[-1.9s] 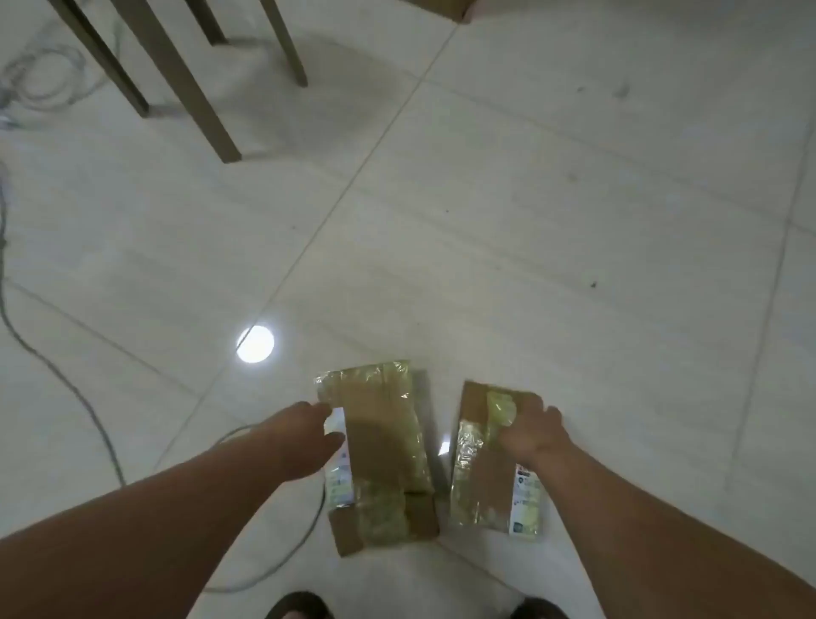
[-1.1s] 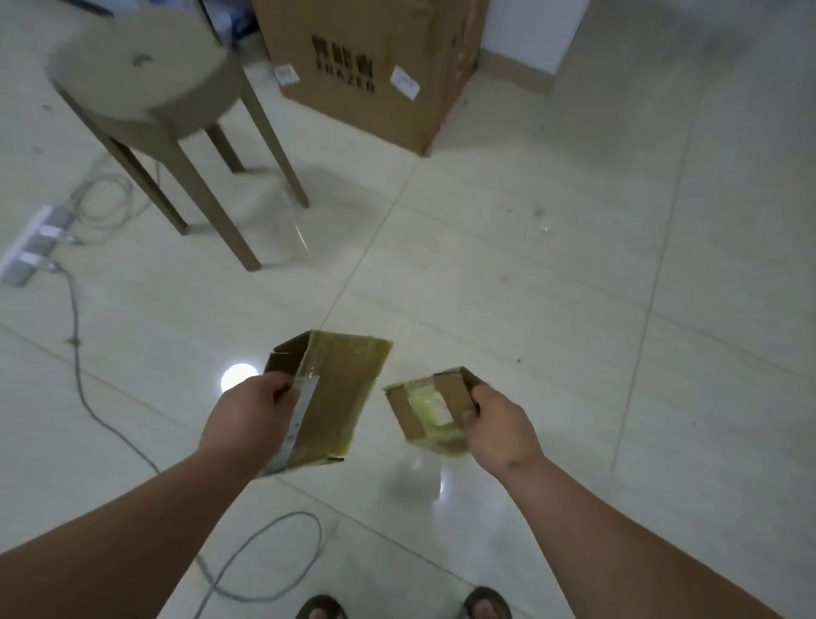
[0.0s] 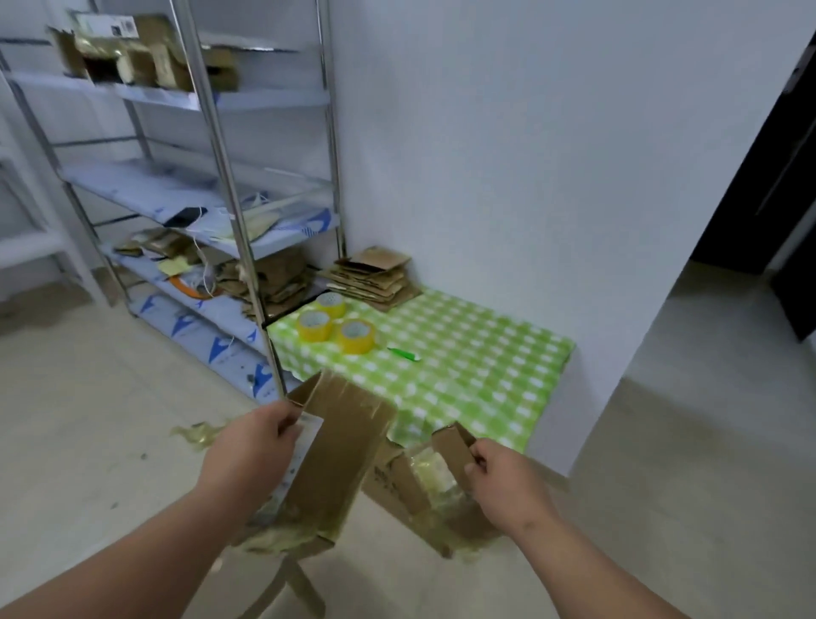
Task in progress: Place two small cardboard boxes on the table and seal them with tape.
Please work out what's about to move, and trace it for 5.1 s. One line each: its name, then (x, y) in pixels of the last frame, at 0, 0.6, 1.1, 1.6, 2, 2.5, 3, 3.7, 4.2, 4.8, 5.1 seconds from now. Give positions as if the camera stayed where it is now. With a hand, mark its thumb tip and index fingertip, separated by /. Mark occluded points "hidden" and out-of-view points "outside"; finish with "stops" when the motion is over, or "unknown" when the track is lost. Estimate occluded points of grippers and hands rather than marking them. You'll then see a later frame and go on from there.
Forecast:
larger cardboard box with white label: (321, 462) (340, 275) (352, 243) (371, 252) stops
small cardboard box with yellow label: (440, 491) (424, 287) (418, 266) (419, 271) (417, 271) (420, 273) (429, 291) (428, 305) (437, 310) (427, 305) (428, 306)
left hand: (290, 418)/(300, 411) (320, 248)/(321, 247) (333, 219)/(335, 220) (361, 234)/(361, 230) (372, 244)/(371, 234) (400, 259)/(402, 257) (397, 280)/(405, 277) (411, 294)/(409, 289) (408, 293)/(424, 291) (420, 301)/(421, 301) (412, 305)/(420, 293)
right hand: (468, 463)/(467, 474) (438, 272)/(437, 272) (434, 249)/(428, 248) (434, 251)/(430, 251) (432, 252)/(429, 256) (437, 251)/(433, 249) (452, 293)/(450, 294) (441, 306)/(438, 310) (452, 307)/(460, 309) (430, 294)/(435, 308) (430, 307)/(453, 295)

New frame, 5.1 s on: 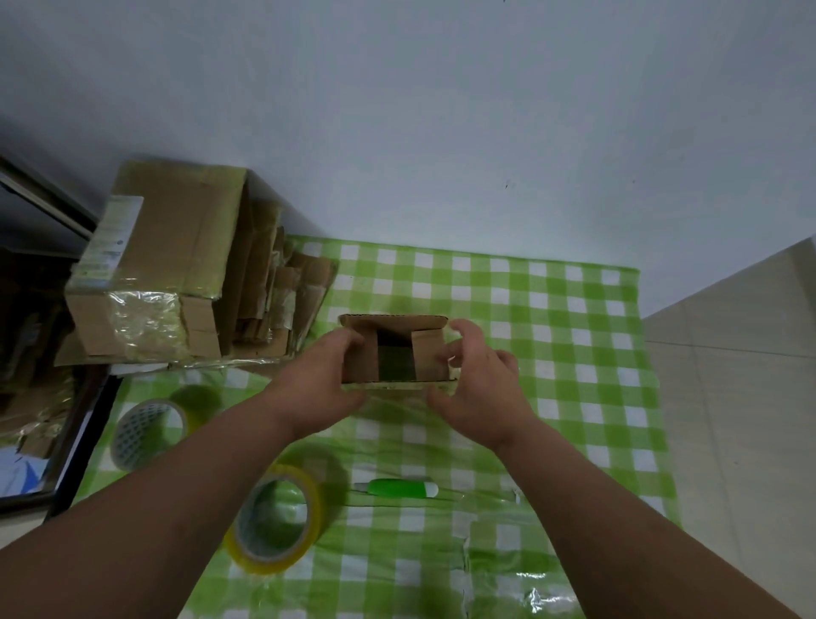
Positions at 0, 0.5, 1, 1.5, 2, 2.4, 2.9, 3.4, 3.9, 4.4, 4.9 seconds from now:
yellow packing tape roll: (274, 519) (274, 519) (274, 519) (274, 519) (274, 519) (274, 519) (265, 503) (303, 475) (359, 426) (410, 393) (431, 360)
left hand: (369, 394)/(366, 335) (353, 370)/(354, 333) (343, 362)/(351, 323) (344, 375)/(371, 328) (287, 406)/(306, 365) (213, 470)/(227, 435) (189, 490)/(208, 457) (263, 475)/(259, 446) (286, 431)/(281, 455) (311, 414)/(322, 443) (377, 433)/(397, 445)
right hand: (419, 388)/(448, 318) (427, 374)/(434, 347) (433, 368)/(426, 334) (435, 391)/(425, 348) (441, 401)/(423, 364) (301, 495)/(310, 472) (275, 544)/(273, 524) (292, 479)/(306, 486) (376, 413)/(379, 411) (437, 426)/(420, 403) (455, 422)/(462, 343)

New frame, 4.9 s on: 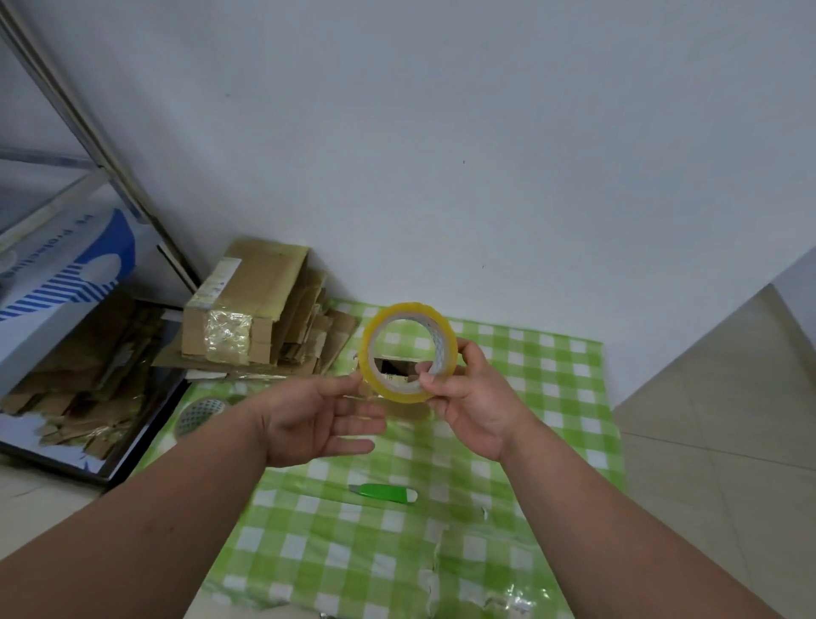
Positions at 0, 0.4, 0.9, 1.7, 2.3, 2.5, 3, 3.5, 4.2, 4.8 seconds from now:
yellow packing tape roll: (408, 352) (390, 345) (425, 329) (451, 367) (455, 372) (454, 374) (455, 376) (455, 368) (485, 380) (468, 392)
left hand: (367, 381)/(379, 400) (351, 367)/(361, 363) (329, 324)/(329, 323) (336, 352)/(339, 352) (342, 369)/(346, 371) (352, 373)/(348, 369) (352, 379)/(346, 373) (413, 400)/(393, 333) (417, 406)/(402, 342) (417, 410)/(413, 348)
right hand: (416, 384)/(430, 346) (400, 367)/(414, 324) (438, 336)/(432, 293) (438, 354)/(435, 324) (443, 349)/(449, 340) (444, 351)/(448, 347) (443, 352)/(449, 349) (442, 353)/(450, 346) (483, 355)/(498, 371) (455, 365)/(468, 380)

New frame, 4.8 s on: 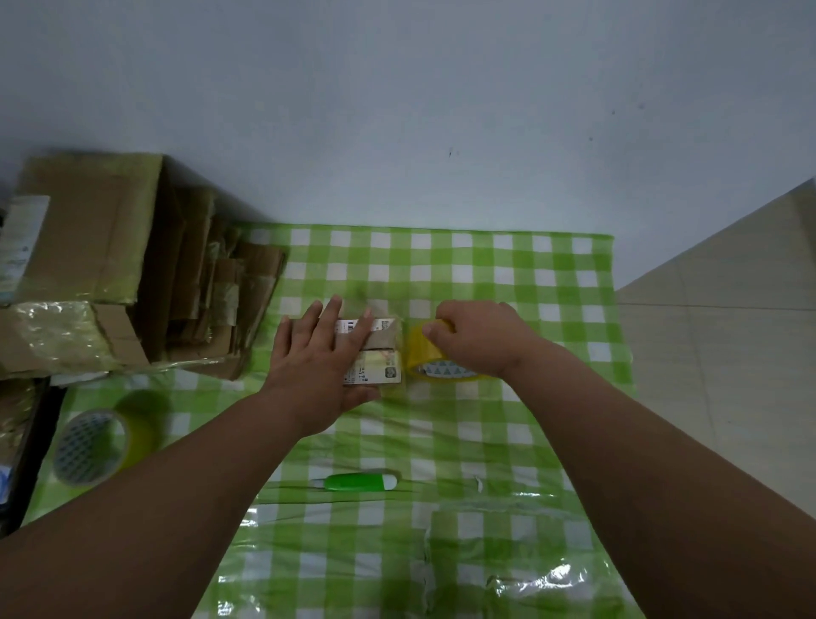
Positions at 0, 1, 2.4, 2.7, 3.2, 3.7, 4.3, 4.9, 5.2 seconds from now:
small cardboard box with yellow label: (347, 354) (347, 360) (337, 359) (332, 360) (328, 364) (328, 371) stops
yellow packing tape roll: (446, 352) (443, 379) (434, 467) (425, 473) (425, 471) (425, 473) (426, 484) (417, 479) (416, 496)
green utility knife: (357, 481) (357, 481) (357, 481) (357, 481) (357, 481) (361, 480) (356, 476) (374, 478) (394, 435)
left hand: (381, 384)/(361, 303) (313, 329)/(294, 310) (362, 395)/(340, 315) (358, 406)/(332, 331) (361, 398)/(325, 336) (351, 490)/(356, 460) (344, 480)/(350, 467) (369, 467)/(375, 444) (324, 442)/(319, 448)
right hand: (425, 320)/(446, 339) (419, 337)/(436, 361) (433, 442)/(444, 462) (418, 448)/(424, 462) (418, 449)/(418, 448) (419, 453)/(420, 450) (436, 461)/(390, 447) (387, 492)/(382, 477) (399, 452)/(405, 463)

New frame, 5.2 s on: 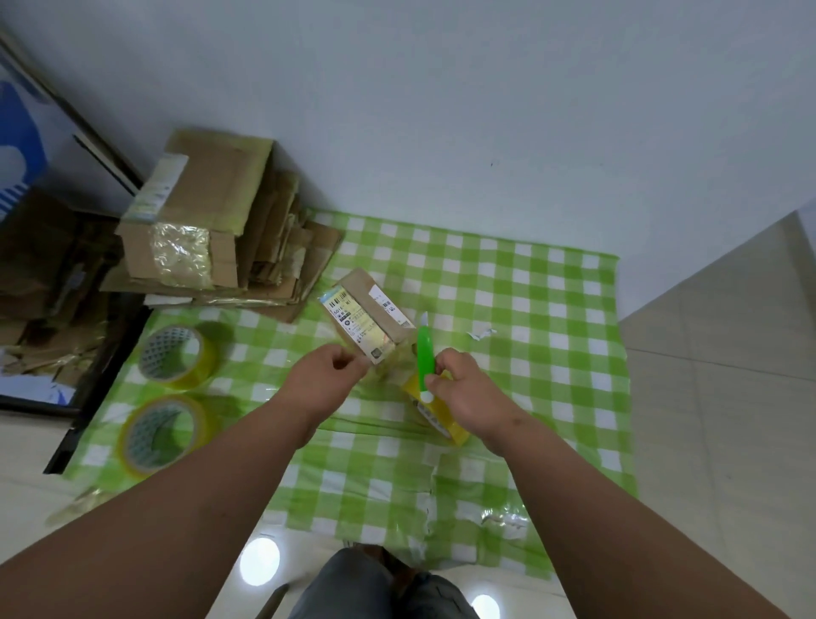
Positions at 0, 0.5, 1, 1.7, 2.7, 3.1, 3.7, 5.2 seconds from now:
yellow packing tape roll: (436, 408) (441, 404) (448, 409) (447, 408) (442, 410) (424, 427) (413, 423) (340, 430)
green utility knife: (425, 357) (432, 353) (457, 332) (434, 358) (418, 359) (437, 348) (454, 348) (470, 352)
left hand: (367, 358)/(361, 366) (410, 373)/(407, 380) (422, 392)/(408, 383) (419, 383)/(413, 374) (422, 387)/(414, 374) (410, 398)/(402, 384) (396, 385)/(396, 386) (339, 358)/(318, 385)
right hand: (425, 376)/(432, 379) (434, 371)/(444, 377) (463, 350)/(466, 349) (429, 359)/(424, 352) (420, 350)/(423, 351) (435, 341)/(438, 345) (465, 349)/(452, 341) (389, 346)/(388, 317)

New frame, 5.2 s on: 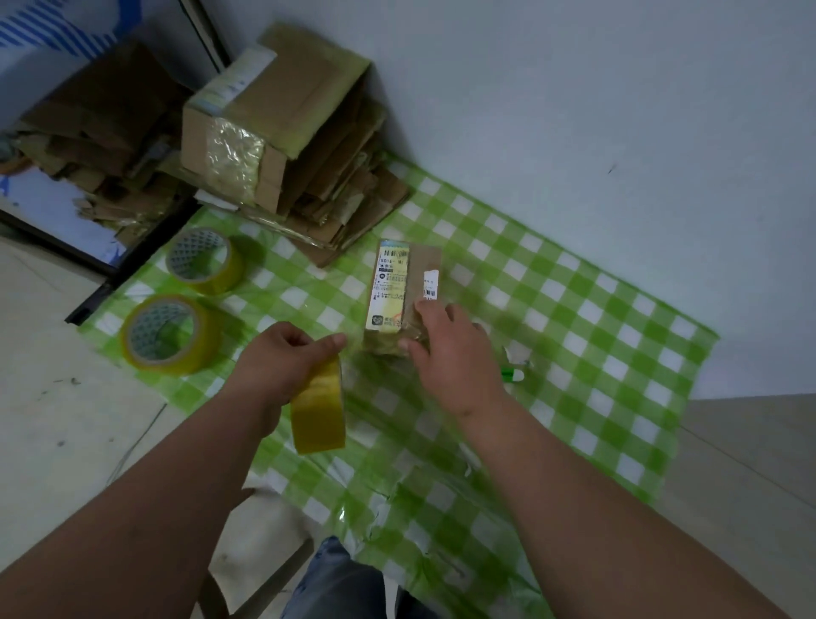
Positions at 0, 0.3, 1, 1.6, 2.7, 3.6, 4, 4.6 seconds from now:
small cardboard box with yellow label: (403, 295) (380, 323) stops
yellow packing tape roll: (318, 405) (294, 424) (329, 429) (425, 486) (471, 375) (448, 374) (442, 371) (433, 371)
left hand: (345, 330)/(315, 349) (296, 343)/(294, 362) (290, 353)/(288, 376) (275, 357)/(273, 356) (314, 356)/(313, 356) (339, 357)/(323, 375) (327, 348)/(343, 350) (384, 340)/(347, 345)
right hand: (403, 338)/(416, 305) (387, 384)/(393, 326) (322, 441)/(331, 454) (390, 423)/(435, 456) (441, 345)/(482, 360) (427, 352)/(455, 370) (425, 347)/(443, 366) (394, 351)/(423, 368)

